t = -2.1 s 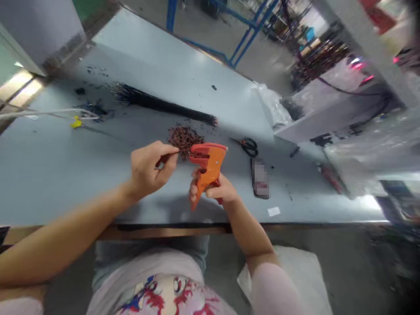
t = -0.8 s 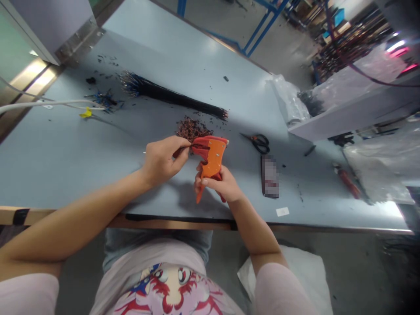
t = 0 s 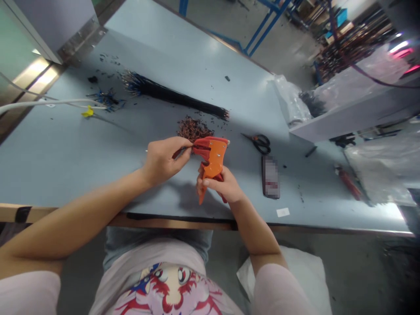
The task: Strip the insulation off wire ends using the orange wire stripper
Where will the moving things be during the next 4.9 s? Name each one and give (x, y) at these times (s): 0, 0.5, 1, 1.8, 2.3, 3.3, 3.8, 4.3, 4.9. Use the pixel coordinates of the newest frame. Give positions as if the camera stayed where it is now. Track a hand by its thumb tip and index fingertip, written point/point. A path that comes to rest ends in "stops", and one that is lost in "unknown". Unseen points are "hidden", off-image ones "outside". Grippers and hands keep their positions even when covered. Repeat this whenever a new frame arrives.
orange wire stripper: (213, 164) (215, 165) (218, 164) (192, 173) (197, 183) (184, 181) (180, 175) (181, 178) (231, 155)
short black wire: (178, 151) (179, 152) (179, 153) (165, 128) (192, 160) (146, 111) hidden hidden (172, 124)
left hand: (189, 150)/(191, 148) (189, 150)/(191, 148) (189, 149)/(191, 147) (173, 128)/(172, 128) (198, 168)/(201, 167) (140, 118)/(140, 116) (138, 112)/(141, 107) (134, 106)/(129, 104) (173, 127)/(168, 131)
right hand: (202, 182)/(201, 173) (201, 183)/(203, 178) (202, 177)/(209, 184) (189, 184)/(192, 170) (204, 170)/(199, 160) (182, 180)/(186, 166) (177, 179)/(186, 172) (176, 188)/(186, 170) (233, 150)/(221, 146)

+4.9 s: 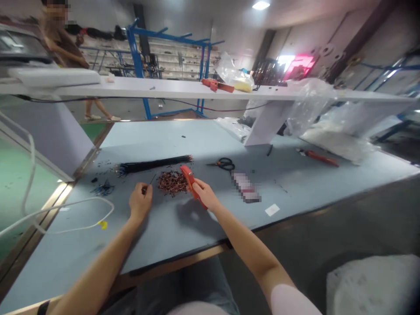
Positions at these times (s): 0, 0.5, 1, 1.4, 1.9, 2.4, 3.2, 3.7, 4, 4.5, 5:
orange wire stripper: (192, 185) (178, 188) (181, 189) (181, 191) (182, 192) stops
short black wire: (150, 184) (152, 186) (157, 190) (160, 192) stops
left hand: (151, 185)/(149, 189) (155, 183)/(157, 180) (161, 185)/(163, 183) (164, 187)/(166, 186) (165, 188)/(168, 187) (165, 187)/(167, 188) (166, 189)/(169, 189) (166, 189)/(169, 188) (166, 189)/(169, 188) (166, 189)/(168, 193) (165, 190)/(165, 198)
right hand: (192, 181)/(187, 182) (181, 193)/(177, 193) (184, 189)/(177, 196) (182, 195)/(176, 198) (180, 200)/(177, 201) (179, 200)/(179, 202) (179, 199)/(184, 203) (179, 199)/(186, 205) (179, 200)/(185, 205) stops

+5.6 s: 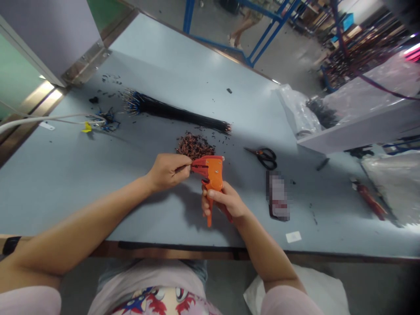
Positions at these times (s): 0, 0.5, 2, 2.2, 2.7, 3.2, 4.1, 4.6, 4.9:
orange wire stripper: (214, 183) (214, 183) (215, 182) (216, 183) (216, 183) (218, 185) (217, 185) (222, 185) (226, 189)
left hand: (188, 166)/(185, 173) (188, 167)/(186, 174) (189, 167)/(192, 166) (189, 168)/(193, 167) (189, 169)/(191, 167) stops
right hand: (207, 193)/(206, 195) (206, 194)/(208, 201) (210, 193)/(204, 194) (211, 194)/(205, 195) (210, 193)/(207, 196) (208, 195)/(212, 206) (211, 195)/(207, 196) (217, 192)/(212, 195) (222, 194)/(216, 201)

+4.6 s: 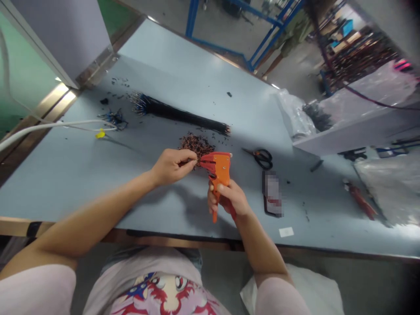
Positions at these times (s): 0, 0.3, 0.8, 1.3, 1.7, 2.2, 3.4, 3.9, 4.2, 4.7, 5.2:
orange wire stripper: (221, 179) (225, 182) (226, 173) (193, 188) (200, 186) (200, 196) (201, 194) (199, 192) (198, 193) (198, 192) (202, 186)
short black wire: (186, 162) (183, 163) (170, 152) (168, 161) (165, 151) (168, 136) (168, 173) (166, 173) (168, 171) (163, 163) (165, 162)
left hand: (195, 161)/(195, 164) (192, 162)/(193, 165) (182, 149)/(184, 148) (185, 163)/(191, 168) (182, 157)/(180, 156) (173, 136)/(170, 136) (178, 160)/(177, 170) (177, 159)/(176, 171) (175, 159)/(177, 170) (168, 161)/(174, 161) (172, 162)/(179, 159)
right hand: (217, 185)/(212, 188) (221, 186)/(216, 193) (216, 182)/(219, 175) (195, 191)/(194, 180) (202, 188)/(199, 179) (196, 212)/(193, 193) (203, 216)/(186, 197) (202, 213)/(186, 195) (200, 213)/(185, 195) (201, 213)/(185, 195) (200, 201)/(188, 182)

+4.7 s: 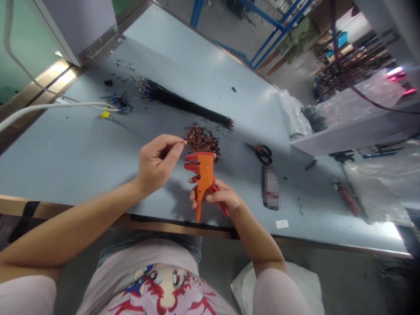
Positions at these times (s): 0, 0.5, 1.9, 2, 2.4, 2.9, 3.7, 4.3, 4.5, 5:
orange wire stripper: (205, 180) (210, 174) (219, 180) (219, 180) (219, 180) (221, 179) (222, 177) (227, 166) (231, 165) (226, 164)
short black wire: (175, 147) (175, 147) (193, 173) (192, 173) (193, 174) (193, 175) (195, 172) (184, 159) (176, 138) (176, 148)
left hand: (180, 144)/(185, 146) (182, 147)/(189, 145) (201, 175)/(205, 174) (202, 175)/(206, 176) (203, 176)/(208, 176) (203, 177)/(207, 177) (201, 175)/(206, 173) (189, 162)/(191, 160) (180, 139)/(181, 142) (178, 141)/(179, 139)
right hand: (208, 200)/(192, 182) (208, 188)/(195, 170) (220, 191)/(203, 185) (219, 193)/(203, 188) (222, 194)/(205, 191) (218, 192)/(210, 192) (218, 186)/(212, 190) (227, 164)/(218, 173) (236, 170)/(220, 172) (228, 167)/(215, 167)

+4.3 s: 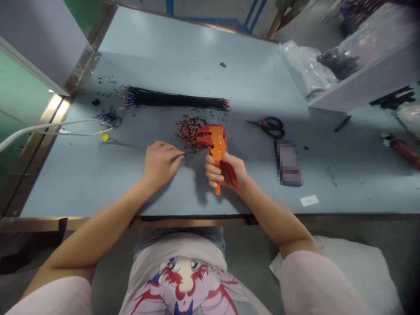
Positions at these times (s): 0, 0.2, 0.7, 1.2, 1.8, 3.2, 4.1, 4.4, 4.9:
orange wire stripper: (219, 153) (221, 151) (217, 151) (185, 188) (192, 186) stops
short black wire: (178, 156) (162, 137) (166, 147) (149, 130) (196, 171) (199, 169) (198, 167) (198, 171) (197, 171)
left hand: (183, 157)/(186, 155) (166, 138)/(169, 140) (166, 140)/(167, 138) (156, 132)/(151, 133) (196, 172)/(197, 173) (194, 170)/(195, 171) (193, 170)/(193, 172) (196, 172)/(196, 173) (198, 174)/(194, 174)
right hand: (219, 151)/(213, 162) (228, 154)/(213, 161) (220, 154)/(209, 157) (185, 201)/(184, 183) (199, 173)/(197, 170) (203, 168)/(202, 172) (204, 165)/(202, 168) (203, 169)/(200, 173) (203, 170)/(200, 174)

